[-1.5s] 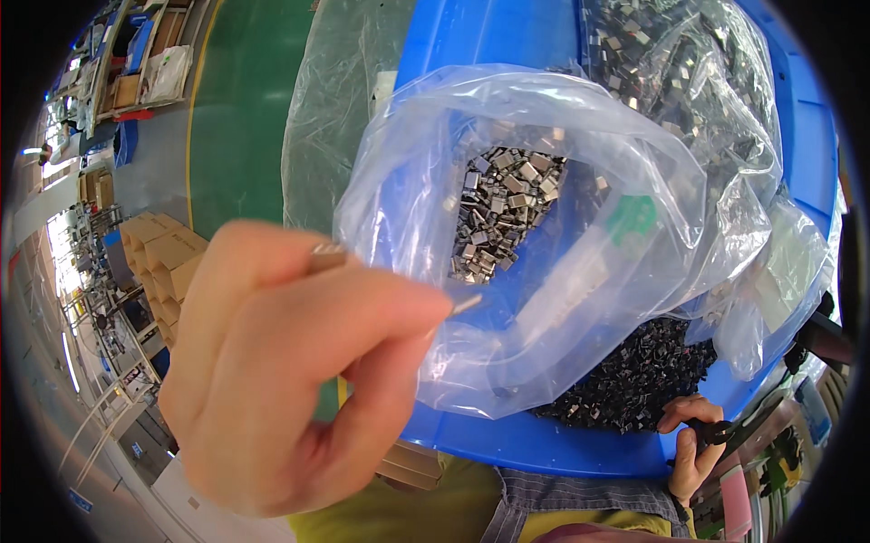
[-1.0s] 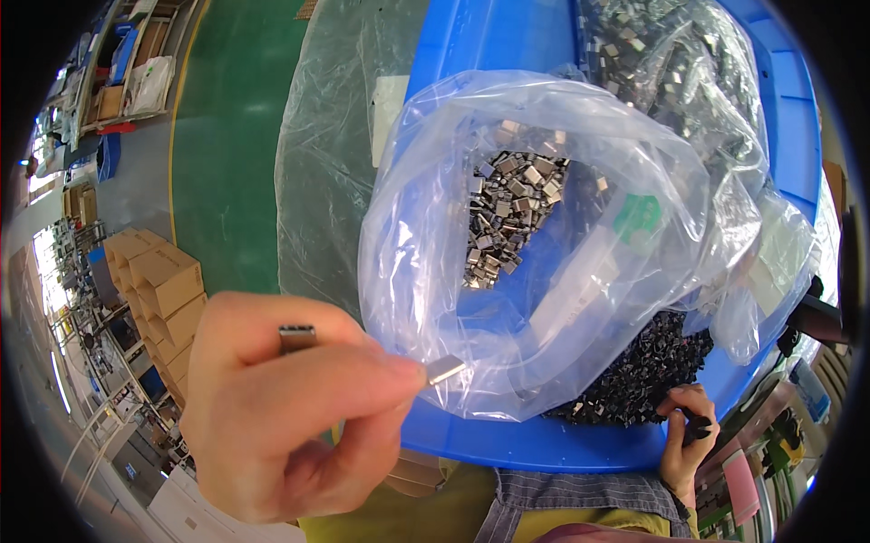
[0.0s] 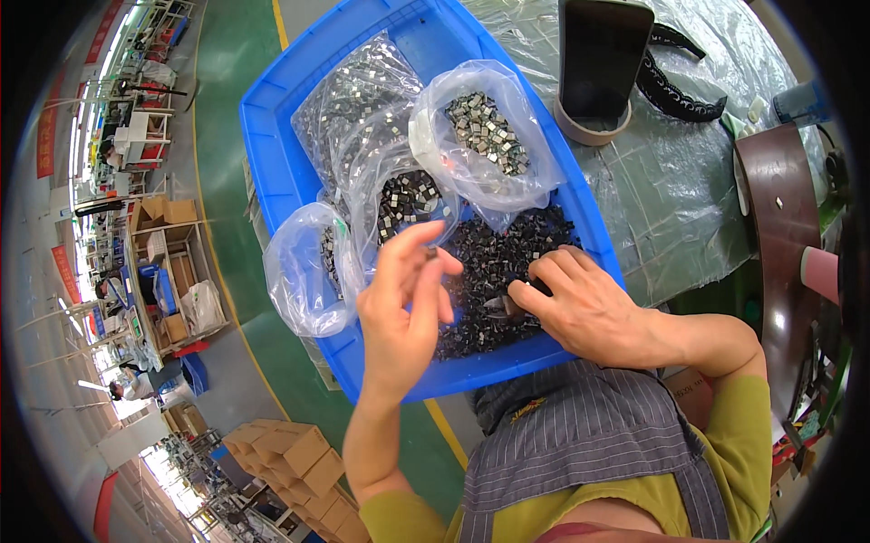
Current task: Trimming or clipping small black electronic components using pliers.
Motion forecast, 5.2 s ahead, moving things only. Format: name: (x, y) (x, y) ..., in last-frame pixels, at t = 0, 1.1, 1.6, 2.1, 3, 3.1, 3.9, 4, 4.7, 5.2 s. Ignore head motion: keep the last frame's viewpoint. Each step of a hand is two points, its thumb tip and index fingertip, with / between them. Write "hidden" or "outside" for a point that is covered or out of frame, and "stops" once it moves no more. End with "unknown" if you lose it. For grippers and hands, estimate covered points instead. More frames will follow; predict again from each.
blue-handled cutting pliers: (508, 304) (500, 283) (510, 282) (515, 281) (517, 299) (517, 299) (497, 313) (498, 309) stops
small black electronic component: hidden (440, 290) (470, 285) (481, 287) (481, 295) (480, 295) (466, 307) (461, 307) (466, 297) (468, 295)
left hand: (437, 261)/(437, 234) (425, 298)/(426, 279) (468, 297)/(459, 281) (485, 291)/(475, 279) (480, 306)/(493, 275) (478, 307)/(492, 278) (456, 312)/(450, 296) (453, 308)/(446, 294) (456, 300)/(448, 288) (467, 301)/(463, 290)
right hand: (548, 312)/(525, 290) (512, 302)/(503, 272) (512, 303)/(499, 275) (511, 300)/(493, 265) (509, 315)/(509, 294) (510, 318)/(510, 296) (503, 337)/(506, 318) (502, 333)/(507, 314) (504, 331)/(511, 312) (504, 333)/(515, 310)

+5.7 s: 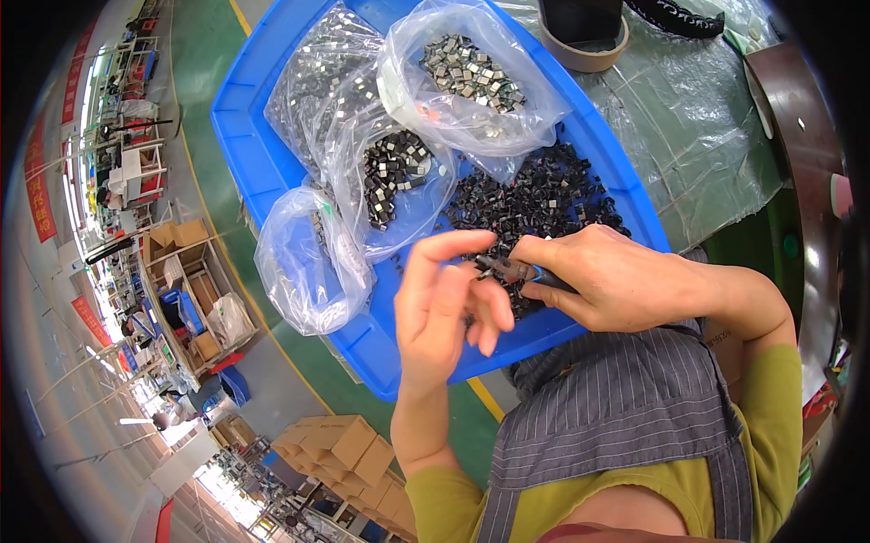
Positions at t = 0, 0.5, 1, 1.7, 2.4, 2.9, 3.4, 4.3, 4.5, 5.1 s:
blue-handled cutting pliers: (519, 271) (520, 254) (511, 256) (507, 260) (506, 263) stops
small black electronic component: (480, 270) (475, 264) (460, 263) (462, 268) (467, 268) (461, 264) stops
left hand: (442, 268)/(467, 231) (471, 279)/(476, 237) (442, 269)/(447, 239) (450, 271)/(454, 248) (456, 267)/(465, 250) (446, 262)/(457, 246) (448, 269)/(449, 247) (454, 274)/(447, 250) (456, 272)/(450, 248) (448, 262)/(449, 241)
right hand: (530, 296)/(534, 270) (535, 287)/(530, 263) (546, 248)/(524, 222) (550, 247)/(519, 217) (547, 254)/(529, 221) (543, 253)/(526, 221) (539, 257)/(515, 217) (542, 255)/(513, 209) (543, 252)/(514, 204) (539, 259)/(519, 217)

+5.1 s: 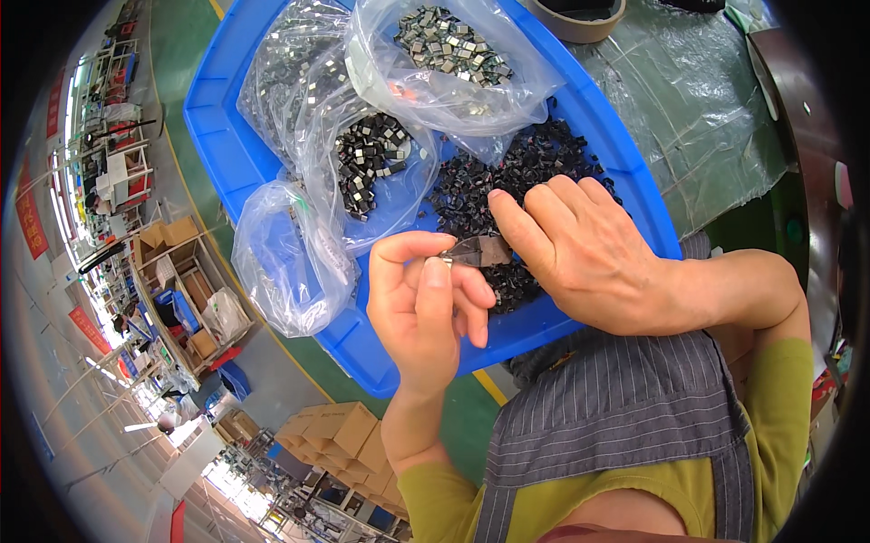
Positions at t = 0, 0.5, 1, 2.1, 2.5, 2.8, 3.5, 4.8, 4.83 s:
blue-handled cutting pliers: (491, 250) (492, 248) (501, 234) (511, 271) (509, 273) (507, 272) (504, 268) (501, 247) (502, 246)
small black electronic component: (446, 258) (442, 259) (451, 274) (465, 291) (465, 292) (463, 286) (454, 269) (451, 260) (451, 260)
left hand: (432, 256)/(433, 232) (420, 254)/(433, 228) (419, 275)/(429, 250) (444, 277)/(461, 241) (446, 279)/(466, 249) (449, 279)/(464, 253) (437, 269)/(438, 239) (447, 272)/(437, 229) unknown
right hand: (533, 247)/(510, 201) (527, 247)/(495, 196) (519, 262)/(507, 229) (558, 241)/(497, 214) (552, 247)/(495, 215) (551, 248)/(501, 213) (526, 286)/(521, 256) (554, 233)/(497, 192) (553, 232)/(498, 191)

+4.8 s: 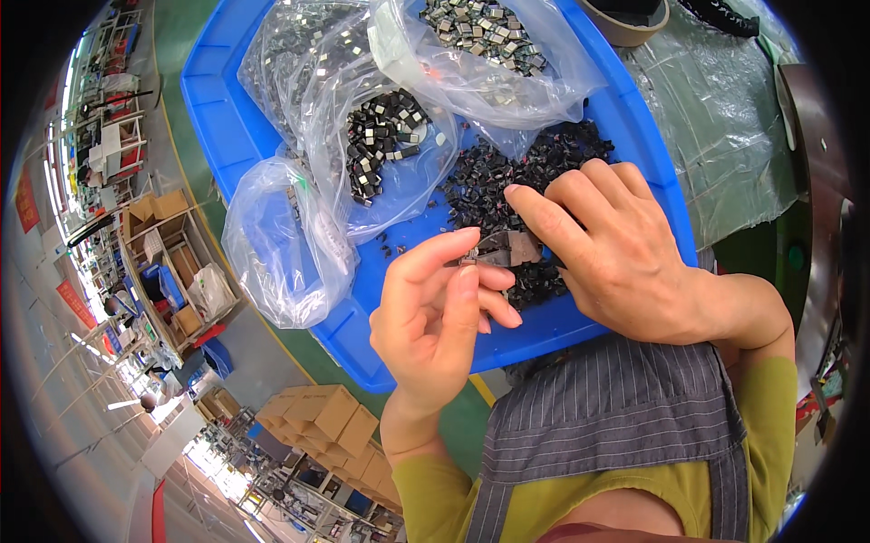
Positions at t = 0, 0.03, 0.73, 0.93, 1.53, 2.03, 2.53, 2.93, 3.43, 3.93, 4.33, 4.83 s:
blue-handled cutting pliers: (519, 247) (520, 247) (517, 249) (517, 256) (518, 249) (523, 270) (524, 252) (521, 251) stops
right hand: (572, 237)/(522, 189) (572, 236)/(523, 189) (556, 249)/(540, 217) (553, 279)/(543, 255) (561, 253)/(537, 214) (545, 299)/(544, 272) (547, 268)/(542, 237) (561, 254)/(542, 229) (563, 254)/(544, 230) (556, 271)/(545, 247) (561, 255)/(537, 218) (561, 258)/(547, 230)

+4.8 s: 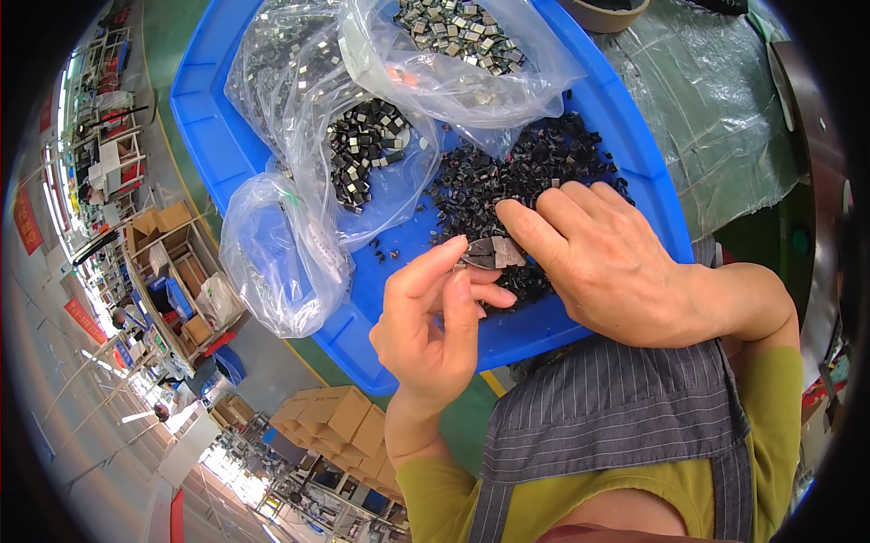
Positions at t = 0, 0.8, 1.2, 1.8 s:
right hand: (551, 256)/(534, 229) (552, 256)/(520, 210) (554, 278)/(530, 246) (542, 262)/(513, 221)

